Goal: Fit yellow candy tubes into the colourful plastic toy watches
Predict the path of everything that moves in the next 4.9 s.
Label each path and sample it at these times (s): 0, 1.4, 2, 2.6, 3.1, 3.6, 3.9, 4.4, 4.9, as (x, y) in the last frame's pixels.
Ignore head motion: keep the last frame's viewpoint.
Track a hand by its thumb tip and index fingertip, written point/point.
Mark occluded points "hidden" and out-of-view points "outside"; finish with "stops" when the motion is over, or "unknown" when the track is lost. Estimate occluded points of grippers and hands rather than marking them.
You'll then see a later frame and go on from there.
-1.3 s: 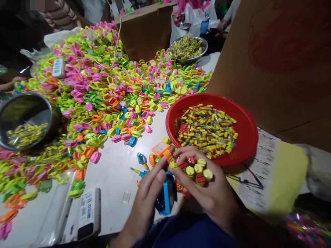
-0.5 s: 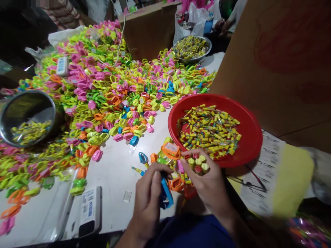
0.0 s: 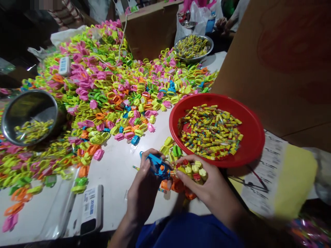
bunch of yellow candy tubes: (194, 170) (206, 180) (207, 179) (202, 175) (195, 169) (189, 173) (194, 172) (196, 180) (203, 175)
blue toy watch: (157, 166) (164, 179) (166, 178) (167, 177) (162, 164) (148, 164) (155, 173) (168, 168) (171, 170)
left hand: (151, 160)/(158, 154) (170, 188)/(162, 170) (169, 186)/(165, 168) (172, 186)/(165, 169) (160, 167)/(153, 151) (154, 168)/(146, 152) (165, 176)/(155, 159) (166, 171)/(169, 167) (166, 169)/(170, 174)
right hand: (179, 170)/(179, 163) (181, 189)/(172, 176) (184, 186)/(176, 172) (179, 181)/(180, 174) (178, 168)/(179, 164) (181, 172)/(183, 171) (177, 174)/(172, 170) (175, 175)/(172, 167) (178, 178)/(177, 166)

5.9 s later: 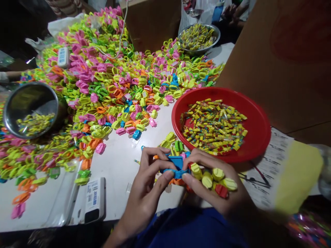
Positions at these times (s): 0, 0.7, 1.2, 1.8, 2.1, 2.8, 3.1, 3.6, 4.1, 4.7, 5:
bunch of yellow candy tubes: (213, 180) (221, 161) (222, 164) (215, 159) (207, 164) (212, 162) (214, 163) (215, 163) (224, 158) (218, 163) (215, 163)
blue toy watch: (176, 167) (173, 159) (181, 162) (168, 158) stops
blue toy watch: (137, 134) (137, 134) (137, 134) (137, 134) (135, 132) (180, 146) (179, 147) (182, 152) (168, 151) stops
left hand: (171, 171)/(179, 174) (162, 165)/(172, 164) (165, 169)/(176, 165) (165, 163)/(169, 156) (143, 129)/(139, 126) (162, 153)/(165, 160) (164, 152)/(165, 162) (167, 158)/(176, 169) (163, 157)/(162, 157) (135, 130)/(132, 126) (132, 129)/(128, 126)
right hand: (182, 173)/(184, 176) (197, 160)/(190, 159) (196, 164)/(195, 161) (197, 154)/(199, 153) (189, 160)/(187, 159) (189, 159)/(181, 160) (190, 160)/(182, 159) (194, 159)/(189, 165) (203, 149)/(199, 143) (199, 156)/(193, 153) (195, 157)/(188, 153)

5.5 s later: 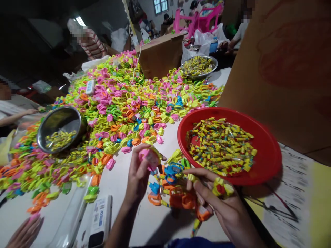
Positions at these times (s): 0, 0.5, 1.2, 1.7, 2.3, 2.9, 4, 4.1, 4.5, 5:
bunch of yellow candy tubes: (220, 187) (222, 197) (203, 187) (201, 186) (209, 176) (232, 186) (218, 186) (214, 187) (208, 189) (212, 186)
pink toy watch: (149, 158) (155, 170) hidden hidden (181, 163) (192, 162) (193, 167) stops
yellow toy watch: hidden hidden hidden hidden hidden hidden (173, 178) (173, 178) (178, 173) (178, 171)
left hand: (144, 154)/(148, 147) (163, 165)/(158, 159) unknown
right hand: (195, 181)/(187, 173) (192, 188)/(185, 185) (179, 185)/(171, 180) (179, 183)/(176, 184) (189, 170)/(188, 167) (208, 176)/(203, 165) (199, 176)/(193, 179) (195, 176)/(188, 177) (188, 180)/(180, 175) (195, 177)/(185, 172)

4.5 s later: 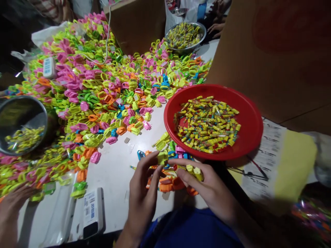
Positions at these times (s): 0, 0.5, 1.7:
left hand: (159, 168)/(157, 153) (166, 175)/(174, 168) (163, 174)/(170, 171)
right hand: (174, 166)/(167, 160) (181, 162)/(172, 157) (187, 160)/(181, 157)

